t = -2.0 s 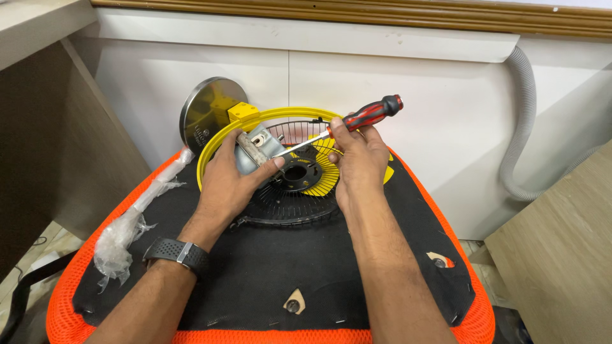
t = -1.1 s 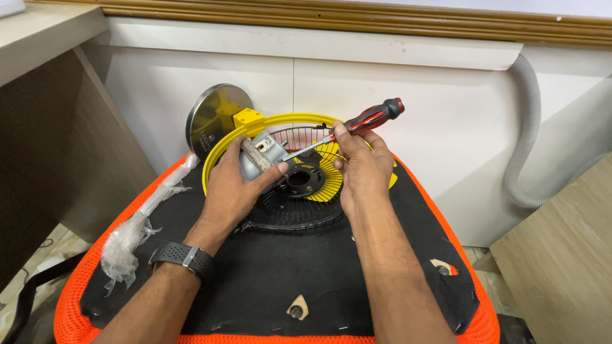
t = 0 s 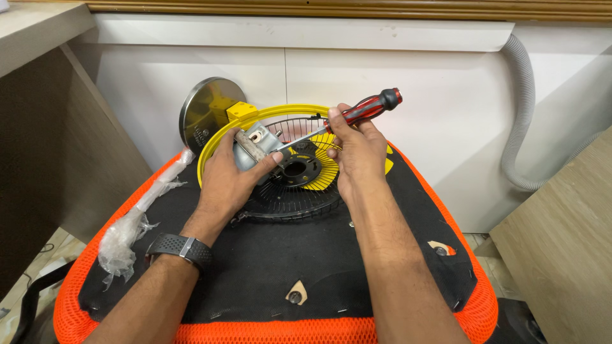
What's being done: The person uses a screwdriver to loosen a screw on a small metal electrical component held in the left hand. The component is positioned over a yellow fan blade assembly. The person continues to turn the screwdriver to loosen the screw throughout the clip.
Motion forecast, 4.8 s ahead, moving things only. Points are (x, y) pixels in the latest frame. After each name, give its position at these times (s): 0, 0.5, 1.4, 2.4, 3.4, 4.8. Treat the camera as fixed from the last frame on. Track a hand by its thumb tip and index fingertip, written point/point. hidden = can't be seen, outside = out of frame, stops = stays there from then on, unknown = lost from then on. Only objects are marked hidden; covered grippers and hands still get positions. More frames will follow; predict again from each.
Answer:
red and black screwdriver: (346, 118) (345, 117) (327, 122) (346, 117) (345, 118) (341, 114)
left hand: (279, 157)/(235, 130) (278, 157)/(235, 130) (280, 157)/(235, 128) (278, 174)/(239, 127) (279, 176)/(239, 127) (282, 167)/(243, 128)
right hand: (333, 112)/(337, 110) (333, 114)/(341, 110) (326, 112)/(328, 121) (344, 108)/(351, 111) (340, 111)/(349, 113) (340, 114)/(339, 107)

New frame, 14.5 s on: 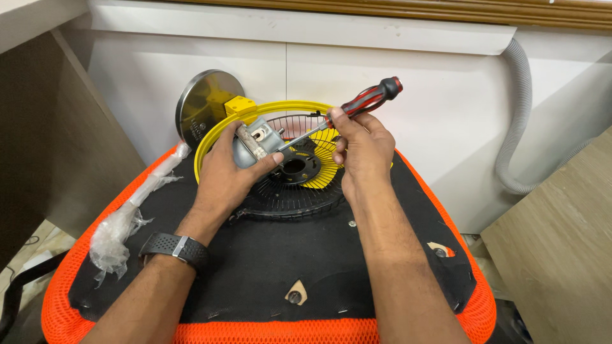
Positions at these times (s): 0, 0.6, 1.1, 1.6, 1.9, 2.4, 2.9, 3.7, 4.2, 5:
red and black screwdriver: (345, 113) (343, 117) (344, 110) (348, 123) (350, 124) (343, 116) (347, 118) (349, 126) (343, 115) (346, 114)

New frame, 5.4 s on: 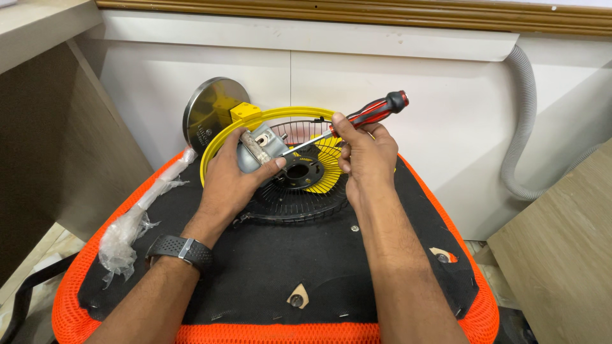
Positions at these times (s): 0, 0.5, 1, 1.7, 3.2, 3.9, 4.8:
right hand: (338, 119)/(348, 123) (340, 118)/(346, 120) (335, 119)/(340, 117) (341, 120)/(345, 109) (339, 115)/(340, 108) (339, 114)/(342, 104) (339, 109)/(340, 114)

